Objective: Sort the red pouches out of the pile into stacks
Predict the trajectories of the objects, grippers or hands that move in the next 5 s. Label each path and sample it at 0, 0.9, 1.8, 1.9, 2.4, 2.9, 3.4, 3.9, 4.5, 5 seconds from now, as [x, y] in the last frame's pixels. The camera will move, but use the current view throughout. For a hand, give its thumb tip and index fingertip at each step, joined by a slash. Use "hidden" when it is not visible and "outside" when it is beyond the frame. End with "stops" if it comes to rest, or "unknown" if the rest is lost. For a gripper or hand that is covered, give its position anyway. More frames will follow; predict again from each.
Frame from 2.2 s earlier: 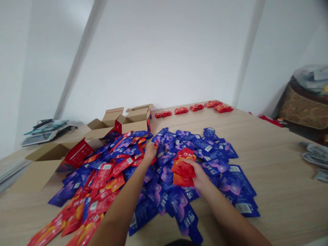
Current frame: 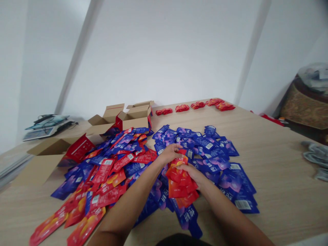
bunch of red pouches: [181, 182] [181, 182] [182, 171] [182, 171] [182, 178] [195, 174] [206, 171] [197, 181] [188, 192] [191, 189]
blue pouch: [188, 217] [188, 217] [188, 217] [188, 217] [188, 217] [188, 217] [185, 199] hidden hidden hidden
left hand: [184, 158]/[184, 150] [156, 147]/[160, 139] [175, 149]/[175, 151] [177, 151]/[178, 152] [185, 150]/[179, 153] [178, 174]/[177, 165] [187, 202]/[194, 189] [181, 168]/[185, 163] [186, 200]/[178, 175] [194, 206]/[181, 170]
right hand: [177, 168]/[175, 165] [178, 166]/[174, 167] [185, 152]/[177, 155] [184, 153]/[178, 153] [177, 166]/[176, 157] unknown

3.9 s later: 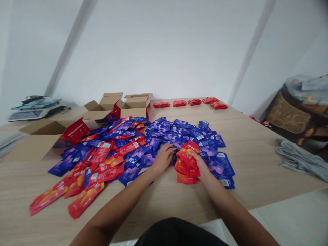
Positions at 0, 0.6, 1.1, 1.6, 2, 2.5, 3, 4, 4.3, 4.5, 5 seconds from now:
bunch of red pouches: [188, 163] [180, 170] [182, 168] [182, 171] [184, 168] [184, 170] [186, 167] stops
left hand: [174, 153]/[178, 149] [177, 176]/[172, 158] [183, 181]/[174, 153] [186, 187]/[174, 159] [185, 181]/[175, 156] [184, 185]/[172, 156] [182, 176]/[181, 154] [189, 187]/[178, 156] unknown
right hand: [187, 153]/[185, 152] [178, 176]/[178, 158] [179, 174]/[183, 156] [180, 182]/[185, 158] [182, 176]/[186, 158] [185, 182]/[186, 160] [188, 177]/[188, 156] [180, 176]/[191, 155] [180, 169]/[190, 155] [179, 177]/[187, 157] [181, 178]/[187, 158]

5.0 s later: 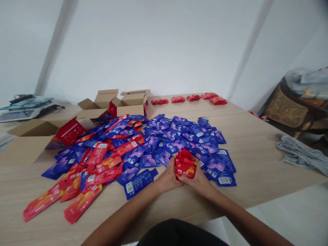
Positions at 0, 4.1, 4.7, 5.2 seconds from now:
bunch of red pouches: [185, 165] [198, 100] [197, 102] [197, 103]
right hand: [181, 178]/[188, 157] [198, 98]/[197, 97] [201, 98]/[200, 99] [205, 100]/[203, 101]

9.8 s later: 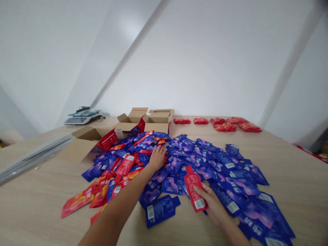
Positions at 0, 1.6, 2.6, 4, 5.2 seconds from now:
bunch of red pouches: [195, 189] [197, 194] [202, 204] [204, 197] [201, 205]
red pouch: hidden [162, 160] [165, 159] [190, 179] hidden
right hand: [195, 189]/[191, 187] [197, 192]/[193, 184] [196, 191]/[194, 195] [202, 187]/[198, 183] [196, 188]/[192, 185]

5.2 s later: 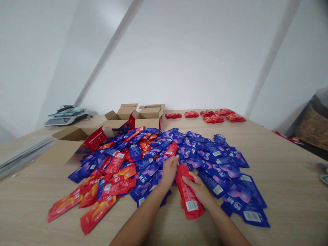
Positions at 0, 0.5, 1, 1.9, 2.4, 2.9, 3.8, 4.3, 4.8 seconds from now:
bunch of red pouches: [189, 192] [193, 184] [192, 188] [190, 196] [191, 193] [193, 192] [195, 189] [191, 192] [192, 188]
red pouch: hidden hidden hidden hidden hidden [159, 155] [177, 161] [175, 194] hidden
left hand: [178, 157]/[179, 164] [173, 152]/[175, 149] [184, 175]/[184, 173] [172, 157]/[173, 164] [157, 152]/[152, 147] [158, 158]/[160, 150] [182, 167]/[172, 152] [180, 171]/[183, 173] [182, 169]/[181, 172]
right hand: [184, 178]/[181, 175] [192, 172]/[191, 168] [189, 175]/[187, 169] [184, 179]/[180, 176] [186, 175]/[184, 171] [187, 176]/[186, 172] [193, 173]/[189, 166] [188, 177]/[185, 169] [191, 173]/[188, 167]

